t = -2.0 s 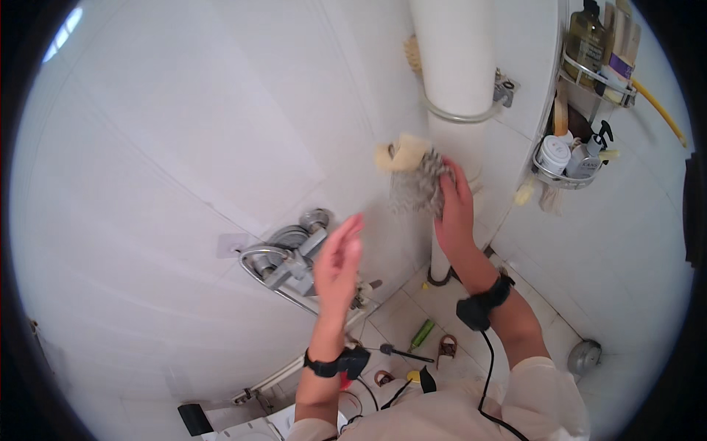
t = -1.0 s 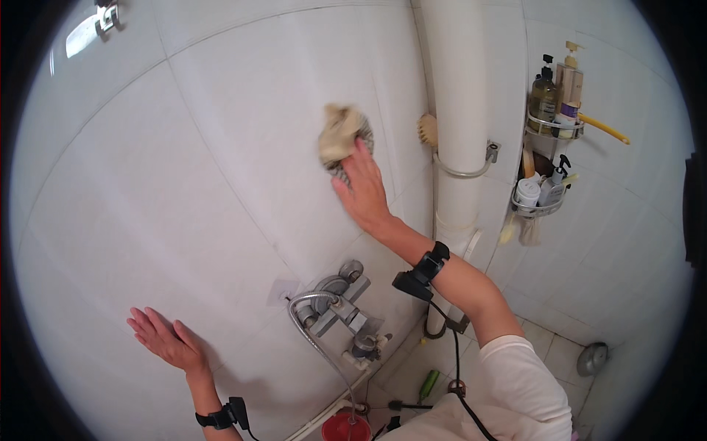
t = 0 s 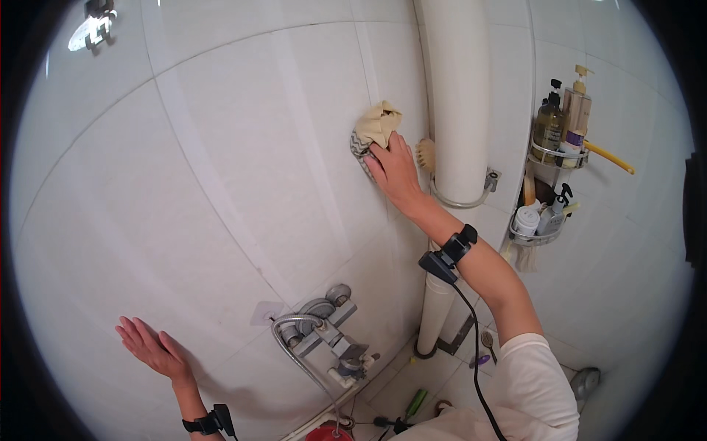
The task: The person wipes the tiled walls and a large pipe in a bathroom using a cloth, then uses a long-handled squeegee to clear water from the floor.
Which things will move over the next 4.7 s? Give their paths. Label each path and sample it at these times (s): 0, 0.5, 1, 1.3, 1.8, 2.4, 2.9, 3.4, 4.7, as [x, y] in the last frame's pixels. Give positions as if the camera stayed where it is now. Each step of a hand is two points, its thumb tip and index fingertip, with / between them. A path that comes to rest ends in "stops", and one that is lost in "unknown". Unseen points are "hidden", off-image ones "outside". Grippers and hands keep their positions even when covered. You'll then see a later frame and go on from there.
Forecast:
gray zigzag and yellow cloth: [376, 132] [334, 53] [331, 31] outside [380, 130] [391, 153] [408, 144] [314, 256] [336, 217]
right hand: [367, 151]/[370, 140] [319, 93]/[324, 68] [313, 66]/[320, 40] [312, 36]/[324, 10] [358, 164]/[367, 146] [377, 167]/[385, 151] [381, 148]/[401, 136] [314, 286]/[306, 267] [336, 249]/[328, 238]

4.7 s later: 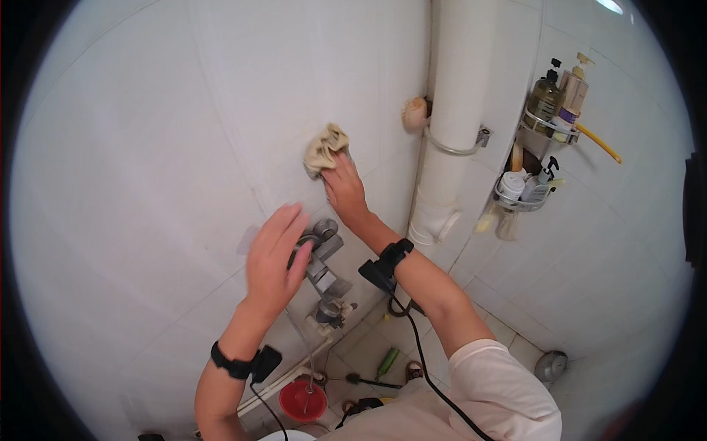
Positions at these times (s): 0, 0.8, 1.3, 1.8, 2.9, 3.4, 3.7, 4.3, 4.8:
gray zigzag and yellow cloth: [326, 151] [475, 300] [464, 292] [448, 284] [217, 280] [221, 278] [232, 276] [245, 267] [195, 249]
left hand: [300, 243]/[301, 215] [398, 107]/[399, 107] [416, 94]/[420, 95] [410, 101]/[408, 100] [161, 315]/[157, 300] [152, 336]/[149, 322] [166, 336]/[162, 322] [224, 288]/[224, 274] [235, 296]/[231, 278]
right hand: [322, 183]/[316, 170] [479, 297]/[477, 289] [469, 294]/[466, 284] [455, 281]/[453, 268] [214, 303]/[209, 288] [207, 298]/[212, 275] [217, 293]/[222, 270] [235, 306]/[228, 285] [202, 275]/[193, 252]

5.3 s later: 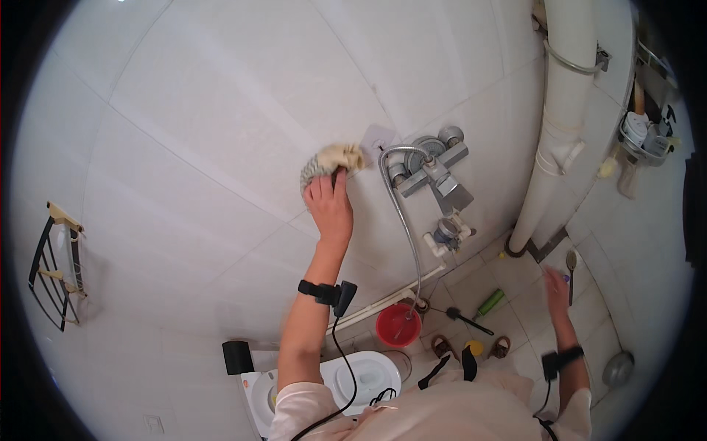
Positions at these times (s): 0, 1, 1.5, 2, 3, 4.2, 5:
gray zigzag and yellow cloth: [330, 166] [315, 152] [328, 187] [178, 210] [237, 244] [152, 240] [159, 261]
left hand: [334, 184]/[336, 165] [331, 170]/[326, 154] [333, 214]/[337, 186] [215, 214]/[194, 208] [260, 244]/[242, 240] [178, 227]/[153, 230] [187, 251]/[163, 257]
right hand: [546, 280]/[547, 269] [578, 295]/[575, 291] [547, 285]/[545, 280] [541, 270]/[538, 265] [496, 251]/[495, 246] [457, 155]/[452, 128] [453, 155]/[451, 128]

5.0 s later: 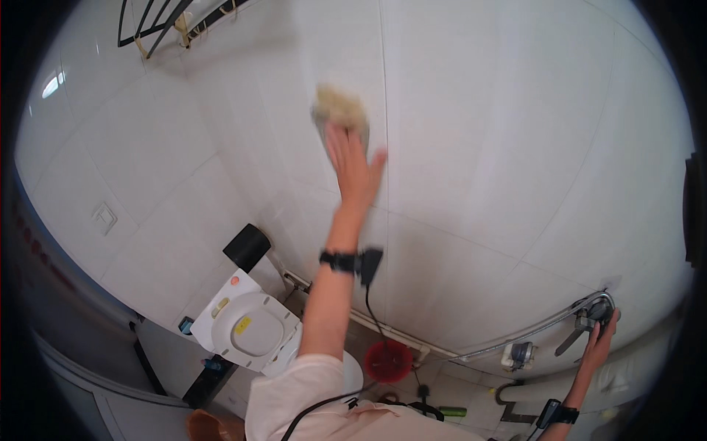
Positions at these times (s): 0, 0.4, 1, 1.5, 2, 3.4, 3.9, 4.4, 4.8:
gray zigzag and yellow cloth: [339, 117] [346, 100] [286, 25] [568, 34] [610, 32] [620, 141] [647, 148] [646, 126] [648, 119]
left hand: [386, 149]/[351, 120] [397, 128]/[364, 94] [334, 24]/[290, 17] [572, 104]/[589, 41] [617, 101]/[623, 38] [614, 164]/[630, 147] [637, 162]/[653, 149] [636, 157]/[654, 140] [641, 156]/[655, 130]
right hand: [601, 326]/[617, 311] [594, 331]/[614, 314] [593, 328]/[614, 310] [590, 332]/[612, 314] [584, 329]/[611, 312] [579, 329]/[608, 311] stops

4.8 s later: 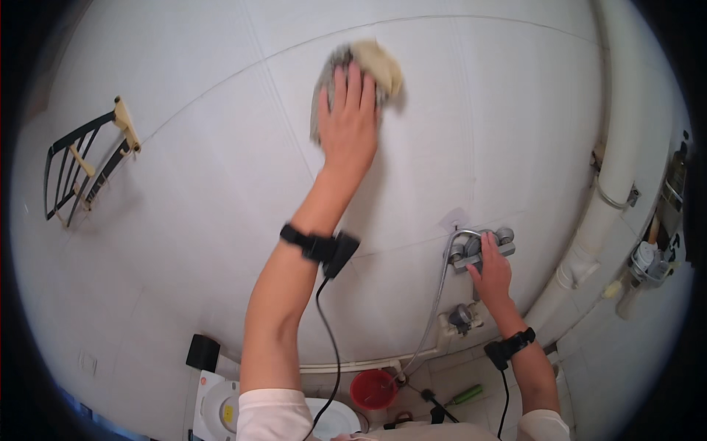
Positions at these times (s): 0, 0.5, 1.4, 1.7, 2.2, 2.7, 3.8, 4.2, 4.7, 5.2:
gray zigzag and yellow cloth: [357, 85] [303, 97] [369, 140] [388, 53] [440, 137] [457, 181] [496, 174] [486, 178] [476, 188] [414, 253]
left hand: [374, 116]/[369, 85] [329, 132]/[316, 105] [384, 167]/[379, 135] [411, 80]/[408, 46] [429, 153]/[451, 135] [455, 191]/[472, 182] [402, 194]/[414, 176] unknown
right hand: [469, 268]/[485, 235] [471, 268]/[487, 236] [469, 268]/[486, 237] [467, 267]/[484, 236] [468, 269]/[485, 238] [468, 266]/[485, 236] [468, 187]/[489, 166] [469, 199]/[475, 172] [458, 203]/[466, 177] [400, 268]/[402, 246]

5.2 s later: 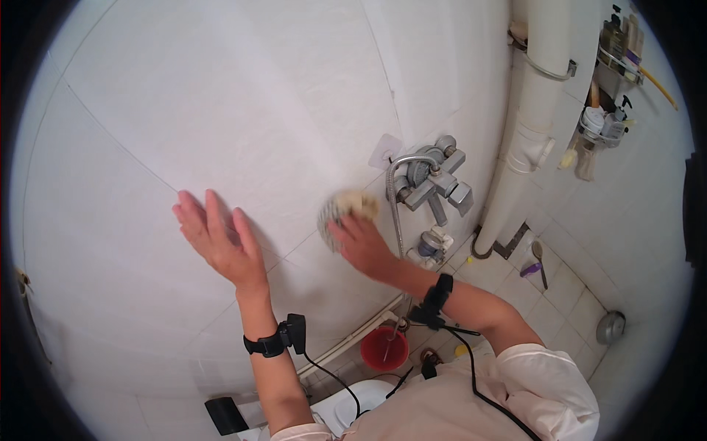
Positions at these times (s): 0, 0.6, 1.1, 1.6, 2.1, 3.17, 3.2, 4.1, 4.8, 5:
gray zigzag and yellow cloth: [347, 215] [352, 235] [350, 229] [328, 217] [197, 117] [253, 159] [231, 134] hidden [358, 235] [344, 182]
left hand: [236, 211]/[219, 187] [233, 225]/[220, 202] [230, 229]/[223, 204] [232, 243]/[230, 219] [217, 260]/[211, 239] [298, 200]/[249, 176] [281, 181]/[232, 155] [237, 100]/[185, 63] [368, 277]/[350, 255] [320, 276]/[302, 256]
right hand: [340, 240]/[328, 215] [347, 256]/[337, 236] [342, 256]/[333, 231] [318, 237]/[303, 224] [215, 168]/[183, 136] [264, 202]/[242, 172] [248, 186]/[225, 154] [205, 122]/[184, 85] [339, 268]/[336, 245] [314, 232]/[321, 198]

